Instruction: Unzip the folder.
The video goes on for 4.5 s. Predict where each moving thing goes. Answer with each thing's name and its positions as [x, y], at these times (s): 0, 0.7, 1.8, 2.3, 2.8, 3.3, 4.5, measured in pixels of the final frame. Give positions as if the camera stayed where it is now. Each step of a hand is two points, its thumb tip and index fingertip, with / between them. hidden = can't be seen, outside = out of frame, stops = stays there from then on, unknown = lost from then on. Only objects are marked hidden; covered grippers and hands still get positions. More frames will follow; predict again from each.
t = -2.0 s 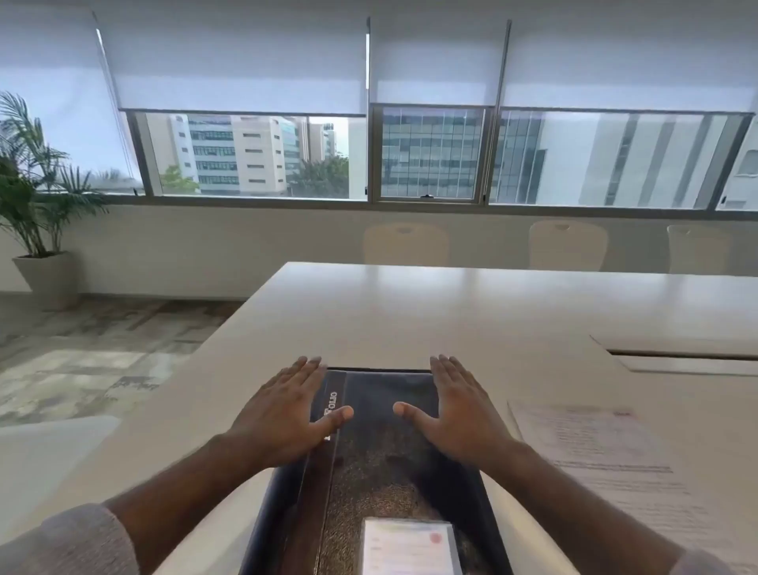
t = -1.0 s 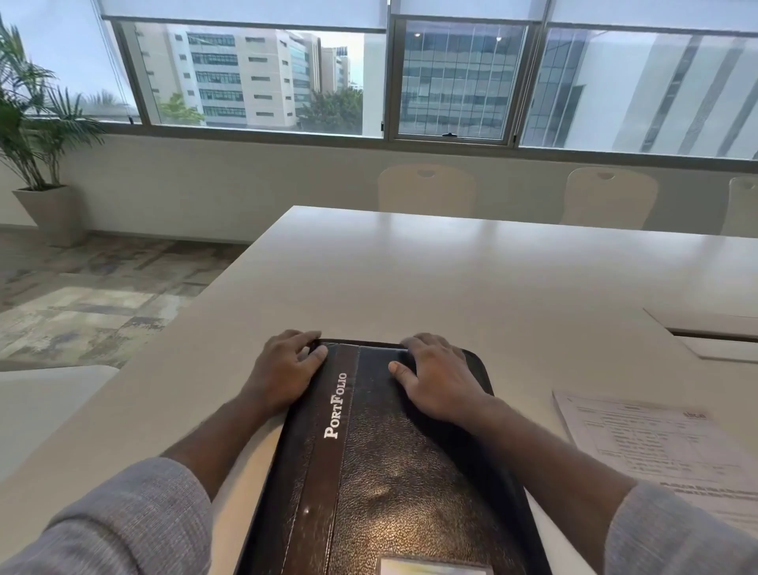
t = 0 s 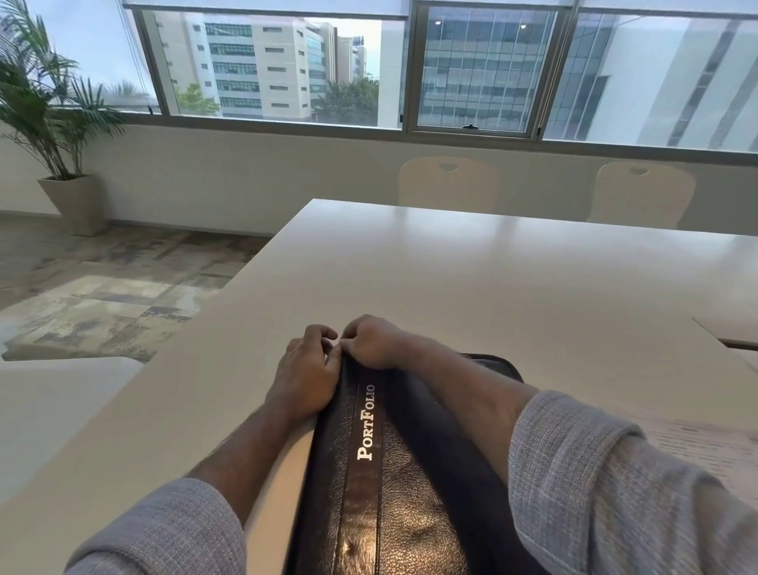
left hand: [337, 345]/[335, 334] [337, 347]/[328, 318] [348, 338]/[344, 344] [342, 337]/[340, 347] [333, 336]/[334, 349] [336, 337]/[335, 351] [357, 345]/[346, 355]
right hand: [342, 340]/[342, 348] [329, 342]/[347, 340] [358, 342]/[359, 343] [358, 339]/[362, 342] [374, 343]/[377, 345] [460, 350]/[469, 353] [534, 392]/[528, 400]

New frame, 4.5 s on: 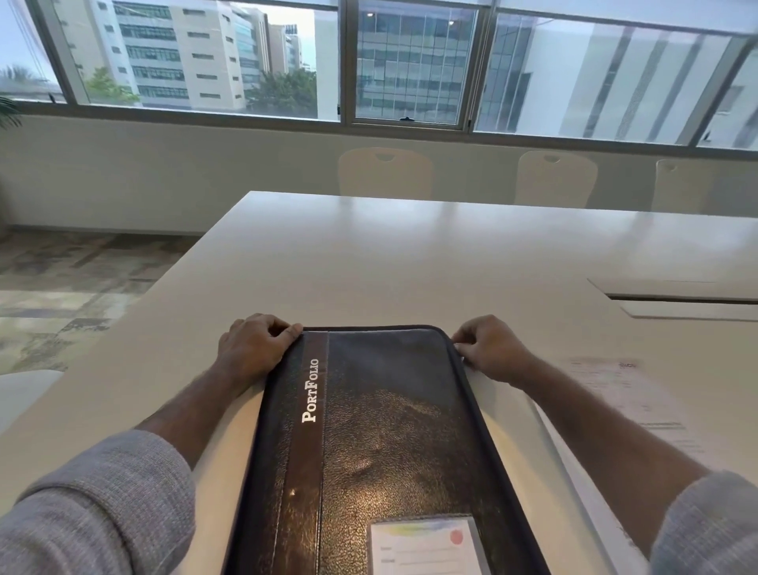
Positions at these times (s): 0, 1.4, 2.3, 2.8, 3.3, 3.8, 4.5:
black leather portfolio folder: [374, 441] [377, 472] [397, 495] [403, 494] [403, 487] [405, 497] [397, 529]
left hand: [300, 323]/[290, 334] [306, 353]/[288, 335] outside/[300, 495] outside/[308, 479] outside/[308, 470] outside/[306, 479] outside
right hand: [459, 348]/[454, 355] [530, 514]/[524, 525] [535, 523]/[537, 546] outside outside outside outside

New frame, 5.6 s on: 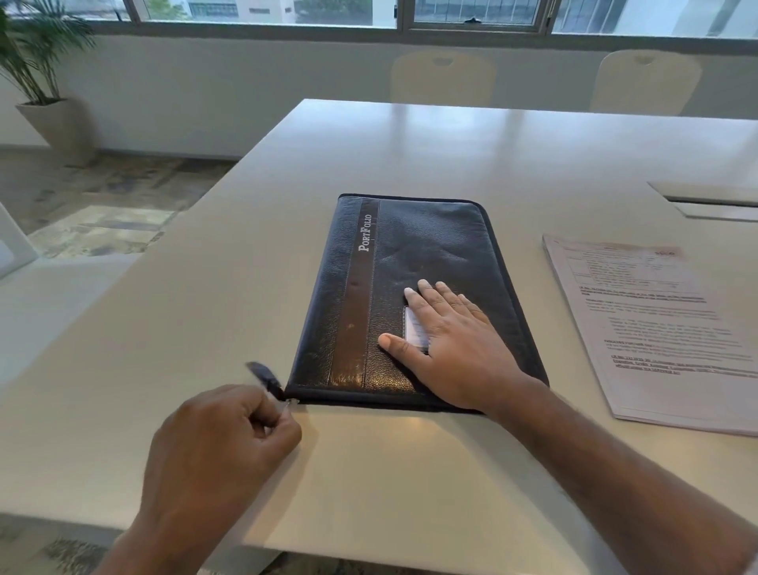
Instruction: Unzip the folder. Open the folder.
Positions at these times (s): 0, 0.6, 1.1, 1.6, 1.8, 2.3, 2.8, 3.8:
black leather portfolio folder: [412, 288] [413, 287] [413, 291] [422, 287] [422, 286] [331, 284] [309, 293] [310, 297]
left hand: [287, 434]/[272, 447] [267, 417]/[259, 401] [389, 409]/[350, 323] [419, 388]/[375, 303] [354, 365]/[360, 316] [266, 302]/[264, 344] [226, 328]/[223, 330] [343, 309]/[316, 263]
right hand: [387, 332]/[406, 281] [386, 332]/[405, 280] [468, 329]/[506, 304] [516, 311]/[524, 302] [534, 221]/[512, 229] [431, 348]/[447, 301] [430, 360]/[444, 305] [427, 372]/[441, 316]

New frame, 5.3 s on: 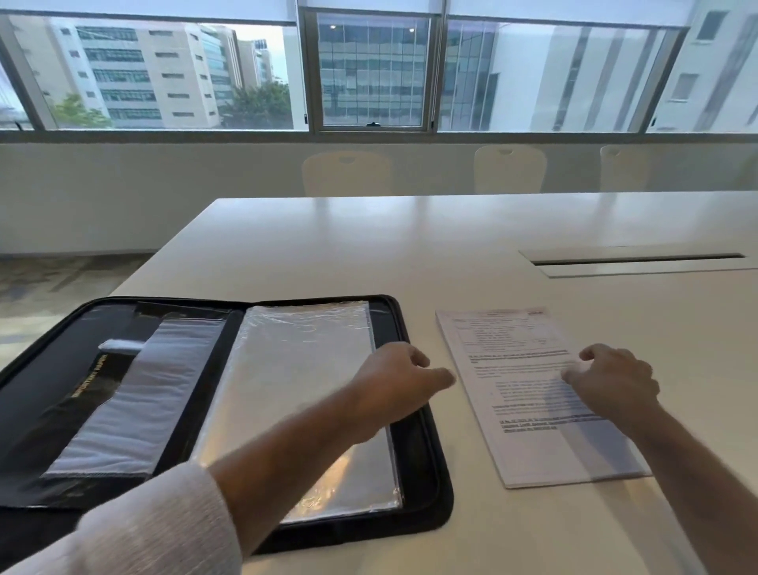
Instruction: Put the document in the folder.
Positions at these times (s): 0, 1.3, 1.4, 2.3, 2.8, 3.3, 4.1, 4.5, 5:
printed paper document: [533, 385] [525, 362] [514, 354] [374, 325] [346, 303] [342, 291] [371, 271] [368, 264] [370, 244]
left hand: [453, 373]/[432, 380] [483, 372]/[485, 359] [471, 367]/[474, 348] [330, 322]/[350, 304] [339, 291]/[340, 266] [322, 302]/[318, 301] [287, 314]/[282, 303] [294, 326]/[284, 315] [282, 326]/[278, 326]
right hand: [564, 371]/[584, 359] [540, 364]/[577, 356] [532, 360]/[557, 362] [419, 309]/[408, 313] [321, 257]/[334, 289] [359, 271]/[356, 290] [391, 258]/[382, 264] [387, 254]/[379, 269] [382, 251]/[377, 252]

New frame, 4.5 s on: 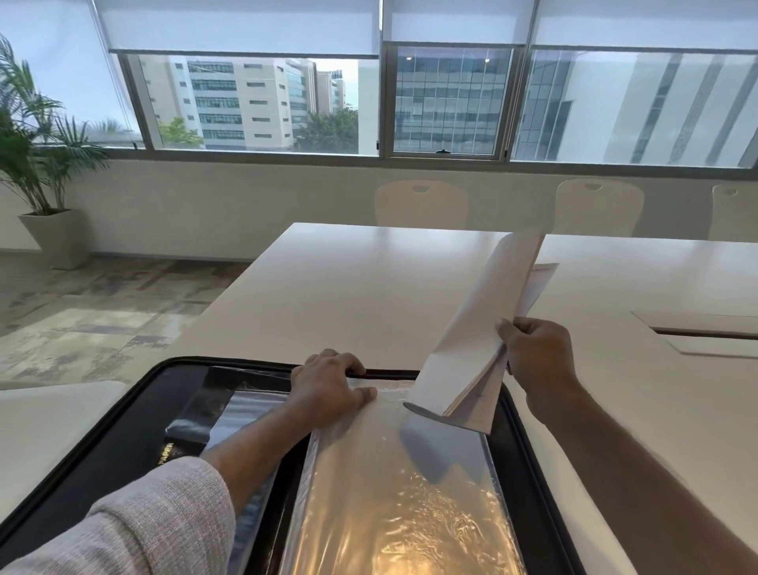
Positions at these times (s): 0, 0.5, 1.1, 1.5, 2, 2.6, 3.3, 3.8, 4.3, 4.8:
printed paper document: [483, 338] [487, 313] [475, 279] [468, 282] [467, 307] [432, 329] [419, 363] [415, 384] [409, 386] [404, 387]
left hand: [375, 385]/[363, 369] [362, 384]/[359, 385] [378, 378]/[379, 377] [380, 376]/[384, 374] [388, 377]/[389, 375] [382, 364]/[382, 363] [386, 359]/[383, 363] [420, 326]/[394, 332] [391, 335]/[378, 325] [418, 364]/[405, 361]
right hand: [498, 321]/[488, 338] [491, 315]/[487, 318] [466, 293]/[463, 287] [463, 298]/[462, 293] [468, 319]/[464, 313] [443, 337]/[438, 335] [437, 352]/[429, 352] [424, 342]/[421, 358] [442, 357]/[431, 362] [441, 364]/[434, 373]

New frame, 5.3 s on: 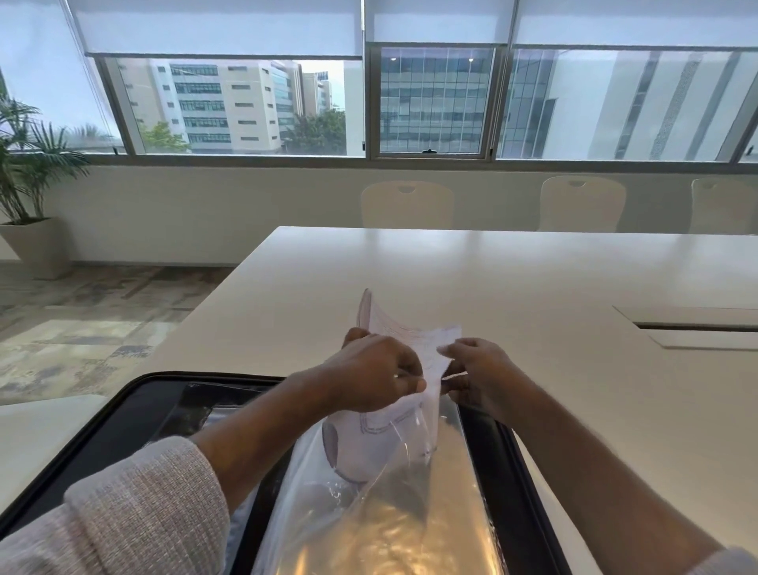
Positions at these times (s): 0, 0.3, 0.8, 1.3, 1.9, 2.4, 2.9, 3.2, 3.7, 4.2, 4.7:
printed paper document: [388, 401] [385, 408] [384, 431] [367, 456] [366, 460] [366, 449] [387, 431] [376, 425] stops
left hand: [428, 375]/[424, 371] [428, 369]/[425, 372] [434, 380]/[427, 381] [439, 396]/[433, 394] [429, 407]/[422, 401] [345, 366]/[325, 372] [330, 370]/[341, 366] [324, 369]/[331, 369] [378, 372]/[356, 395] [358, 395]/[338, 409] [342, 413]/[342, 375]
right hand: [439, 356]/[443, 357] [444, 387]/[437, 380] [440, 391]/[433, 390] [441, 389]/[443, 395] [449, 384]/[445, 380] [434, 383]/[432, 393] [440, 364]/[438, 360] [419, 376]/[419, 379] stops

